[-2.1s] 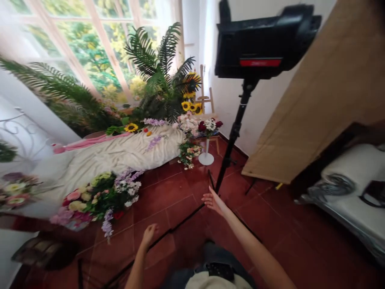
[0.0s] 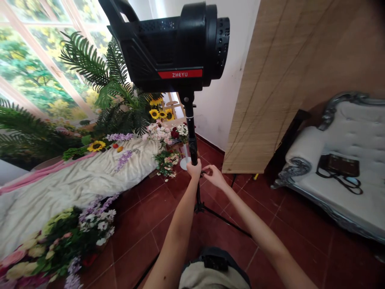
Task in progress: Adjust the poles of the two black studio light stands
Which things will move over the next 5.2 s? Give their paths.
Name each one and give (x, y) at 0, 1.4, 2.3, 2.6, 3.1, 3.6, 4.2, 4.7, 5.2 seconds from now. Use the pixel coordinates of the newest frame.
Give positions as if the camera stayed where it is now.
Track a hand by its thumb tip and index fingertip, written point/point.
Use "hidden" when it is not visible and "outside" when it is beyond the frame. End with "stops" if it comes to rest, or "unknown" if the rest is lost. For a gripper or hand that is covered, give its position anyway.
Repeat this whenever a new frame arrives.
black light stand with ZHEYU studio light: (192, 144) (191, 142) (191, 149) (193, 151) stops
left hand: (198, 159)/(198, 163) (202, 169)/(199, 167) (202, 169)/(199, 167) (202, 168)/(200, 168) (203, 167)/(200, 168) stops
right hand: (202, 172)/(204, 169) (189, 151)/(190, 144) (191, 164)/(193, 150) (205, 178)/(202, 172) (206, 184)/(200, 176) (205, 178)/(200, 175) (204, 176)/(206, 174) (203, 172)/(208, 177) (205, 170)/(200, 177)

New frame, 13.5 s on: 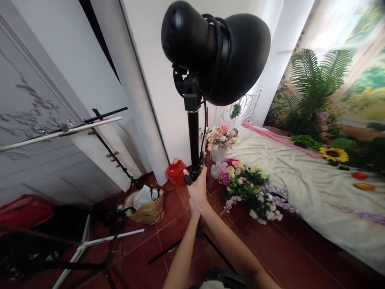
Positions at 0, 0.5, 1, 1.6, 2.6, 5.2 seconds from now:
black light stand with dome reflector lamp: (194, 144) (194, 149) (193, 154) (193, 155) (192, 156) (186, 160)
right hand: (186, 172)/(195, 166) (188, 179)/(198, 170) (201, 198)/(204, 183) (209, 203)/(204, 195) (203, 194)/(206, 197) unknown

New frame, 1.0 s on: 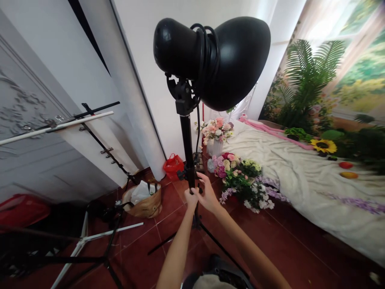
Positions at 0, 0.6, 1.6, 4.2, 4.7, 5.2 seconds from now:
black light stand with dome reflector lamp: (188, 149) (188, 150) (187, 150) (180, 154) (211, 206) hidden
left hand: (198, 187)/(198, 192) (198, 189)/(197, 193) (199, 188)/(198, 192) (201, 188)/(198, 191) (257, 240)/(244, 232) unknown
right hand: (195, 190)/(198, 176) (204, 195)/(199, 188) (199, 187)/(201, 190) unknown

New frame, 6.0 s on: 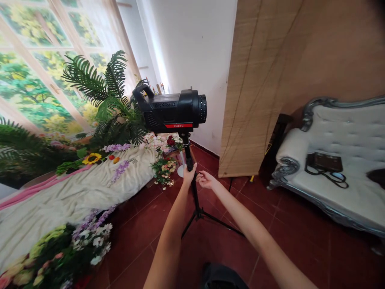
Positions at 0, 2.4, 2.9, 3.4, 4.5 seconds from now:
black light stand with ZHEYU studio light: (188, 153) (187, 152) (188, 151) (188, 144) (188, 145)
right hand: (199, 173)/(201, 174) (189, 172)/(193, 158) (185, 164)/(187, 161) (182, 155)/(186, 151) (182, 153)/(185, 145)

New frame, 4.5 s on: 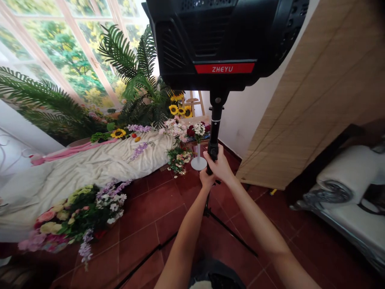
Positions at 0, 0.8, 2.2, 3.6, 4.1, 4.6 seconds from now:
black light stand with ZHEYU studio light: (214, 143) (213, 146) (212, 147) (214, 149) (198, 202) hidden
right hand: (207, 155)/(212, 145) (220, 187)/(220, 179) (219, 181)/(218, 186) (223, 180)/(222, 192) unknown

